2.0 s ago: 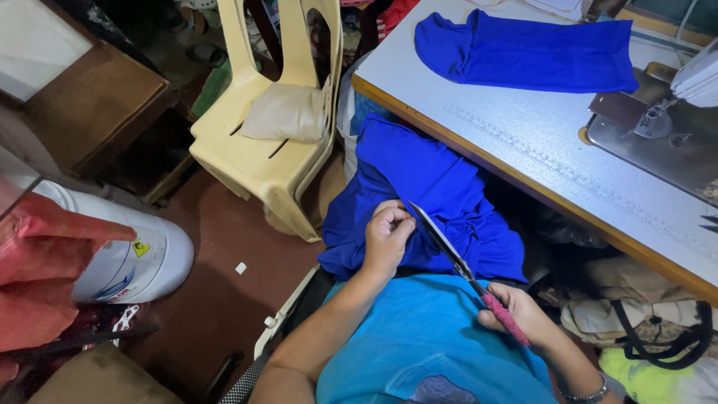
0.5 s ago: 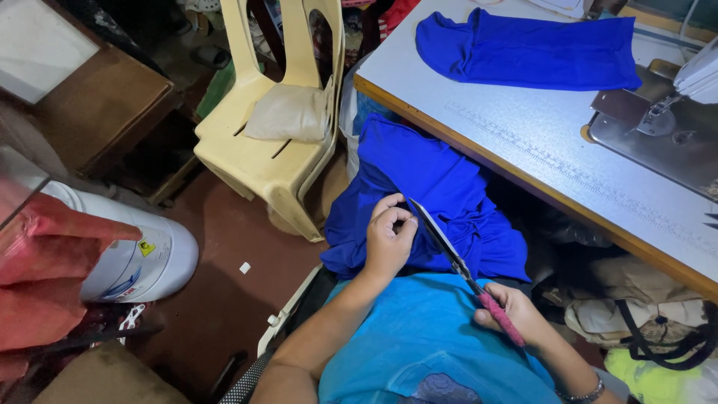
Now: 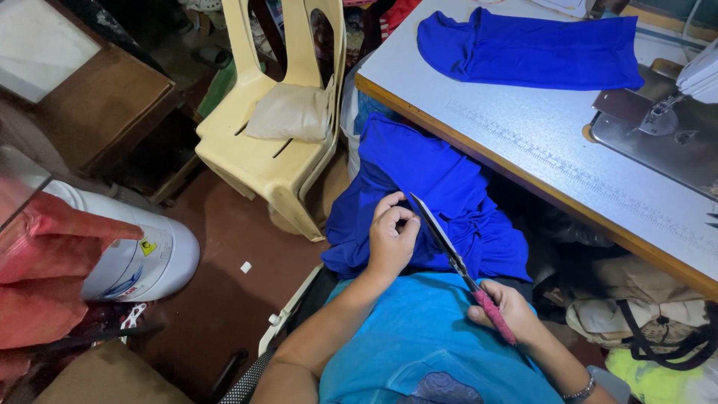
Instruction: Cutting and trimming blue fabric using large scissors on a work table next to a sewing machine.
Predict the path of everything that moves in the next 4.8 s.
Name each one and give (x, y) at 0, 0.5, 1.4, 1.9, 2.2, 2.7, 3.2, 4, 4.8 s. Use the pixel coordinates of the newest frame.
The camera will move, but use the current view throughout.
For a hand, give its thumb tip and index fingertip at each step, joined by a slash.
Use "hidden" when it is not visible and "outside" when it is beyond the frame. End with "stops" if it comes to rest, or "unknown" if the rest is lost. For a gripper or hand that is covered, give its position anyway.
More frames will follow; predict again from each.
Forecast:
large scissors with pink-wrapped handle: (460, 266) (458, 264) (482, 279) (600, 192) (597, 163) (585, 145) stops
large crumpled blue fabric: (426, 203) (427, 203) (427, 207) (427, 208) (425, 207) (415, 206) (398, 213) (390, 216) (409, 218)
left hand: (415, 219)/(416, 224) (414, 218)/(414, 223) (407, 215)/(408, 219) (379, 200)/(375, 190) (372, 199)/(363, 184) (365, 177)/(346, 166) (344, 166)/(340, 167) (281, 157)/(268, 129) (380, 191)/(366, 174)
right hand: (465, 311)/(489, 307) (462, 308)/(489, 303) (488, 326)/(519, 315) (586, 230)/(630, 249) (610, 196)/(628, 207) (594, 200)/(614, 185) (447, 242)/(442, 188) (532, 250)/(531, 233) (595, 195)/(595, 182)

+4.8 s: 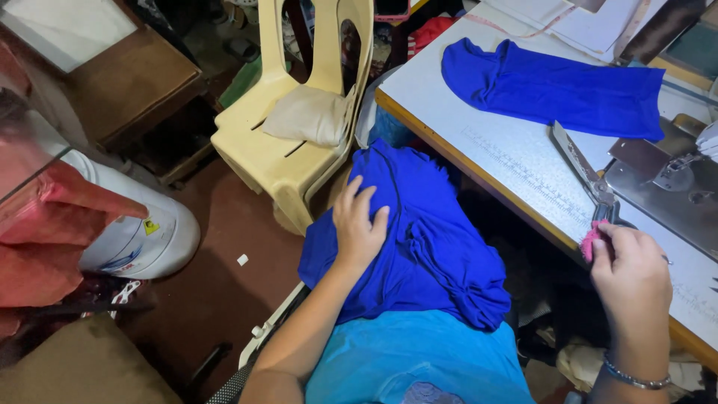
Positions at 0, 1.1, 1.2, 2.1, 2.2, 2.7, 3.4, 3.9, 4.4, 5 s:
large scissors with pink-wrapped handle: (598, 189) (617, 243) (613, 242) (446, 297) (448, 297) (440, 286) (430, 274) (427, 273) (427, 274) (421, 259)
left hand: (385, 207)/(374, 188) (392, 233)/(385, 233) (391, 235)/(386, 235) (391, 233)/(389, 236) (390, 232)/(387, 236) (393, 232)/(390, 236) (395, 235)/(392, 237) stops
right hand: (599, 242)/(602, 229) (609, 306)/(622, 305) (596, 293)/(627, 309) (460, 343)/(482, 337) (460, 342)/(482, 338) (448, 333)/(472, 328) (433, 319)/(457, 313) (430, 315)/(456, 313) (429, 315)/(451, 313) (424, 300)/(448, 298)

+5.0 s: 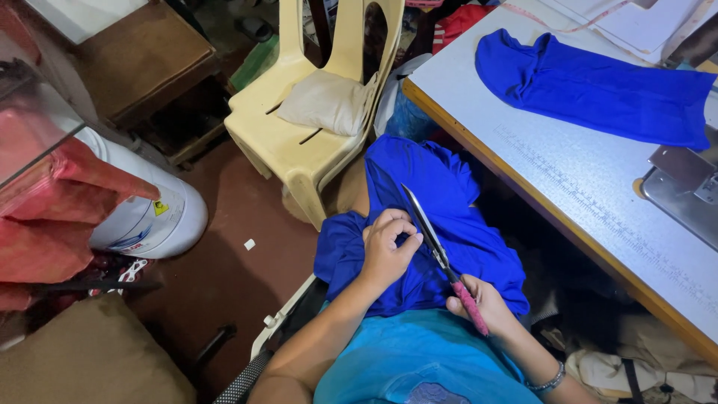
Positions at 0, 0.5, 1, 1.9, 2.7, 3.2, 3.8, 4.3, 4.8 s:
large scissors with pink-wrapped handle: (442, 258) (439, 257) (439, 255) (434, 240) (446, 240) (481, 267) (483, 198) (480, 193) (503, 243)
large crumpled blue fabric: (426, 232) (425, 232) (425, 233) (424, 229) (415, 231) (419, 234) (430, 240) (438, 241) (446, 244)
left hand: (420, 237)/(416, 238) (420, 238)/(415, 240) (416, 239)/(413, 239) (421, 242)/(416, 241) (385, 173)/(367, 159) (357, 159)/(353, 144) (391, 221)/(395, 194) (385, 236)/(405, 199) (428, 194)/(424, 182)
right hand: (442, 300)/(467, 299) (439, 299)/(465, 300) (439, 293)/(465, 295) (436, 278)/(452, 282) (449, 280)/(466, 281) (490, 313)/(520, 307) (490, 248)/(497, 239) (484, 241)/(490, 232) (500, 299)/(514, 294)

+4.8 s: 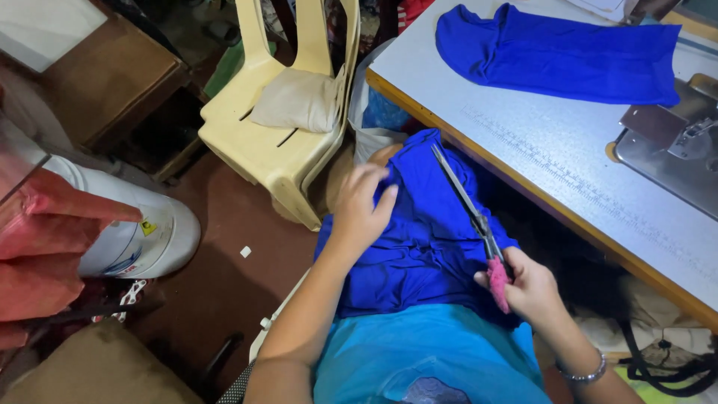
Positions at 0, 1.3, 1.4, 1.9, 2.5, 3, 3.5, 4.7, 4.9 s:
large scissors with pink-wrapped handle: (481, 224) (451, 253) (453, 253) (449, 277) (441, 260) (434, 250) (434, 249) (429, 234) (429, 233)
large crumpled blue fabric: (420, 233) (414, 226) (414, 227) (410, 227) stops
left hand: (396, 186)/(391, 174) (393, 207)/(391, 209) (392, 209)/(390, 212) (388, 206)/(388, 209) (395, 210)/(393, 213) (396, 210)/(393, 214) (396, 212)/(392, 217) stops
right hand: (483, 281)/(496, 274) (446, 296)/(472, 293) (450, 297)/(476, 293) (460, 326)/(482, 318) (447, 304)/(474, 301) (440, 294)/(466, 291) (437, 293)/(461, 291) (437, 276)/(454, 275) (438, 275)/(456, 274)

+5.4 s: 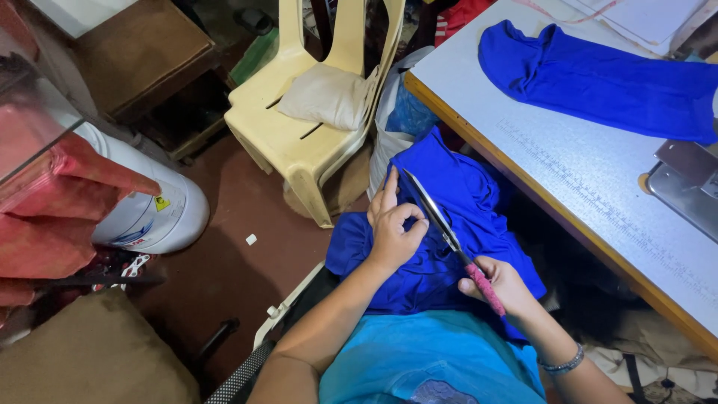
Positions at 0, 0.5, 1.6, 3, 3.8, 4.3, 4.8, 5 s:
large scissors with pink-wrapped handle: (452, 240) (446, 231) (445, 226) (489, 240) (647, 194) (661, 195) stops
large crumpled blue fabric: (435, 231) (435, 230) (435, 232) (436, 242) (441, 253) (446, 263) (453, 260) (441, 262)
left hand: (425, 222)/(421, 222) (426, 222)/(421, 221) (423, 226)/(420, 225) (404, 217)/(399, 221) (408, 188)/(393, 173) (420, 207)/(429, 197) (420, 286)/(419, 233) (404, 262)/(414, 244)
right hand: (457, 282)/(476, 284) (450, 271)/(470, 274) (450, 266)/(467, 271) (500, 286)/(522, 280) (657, 254)/(674, 249) (523, 253)/(531, 200) (539, 193)/(518, 188) (487, 228)/(490, 211)

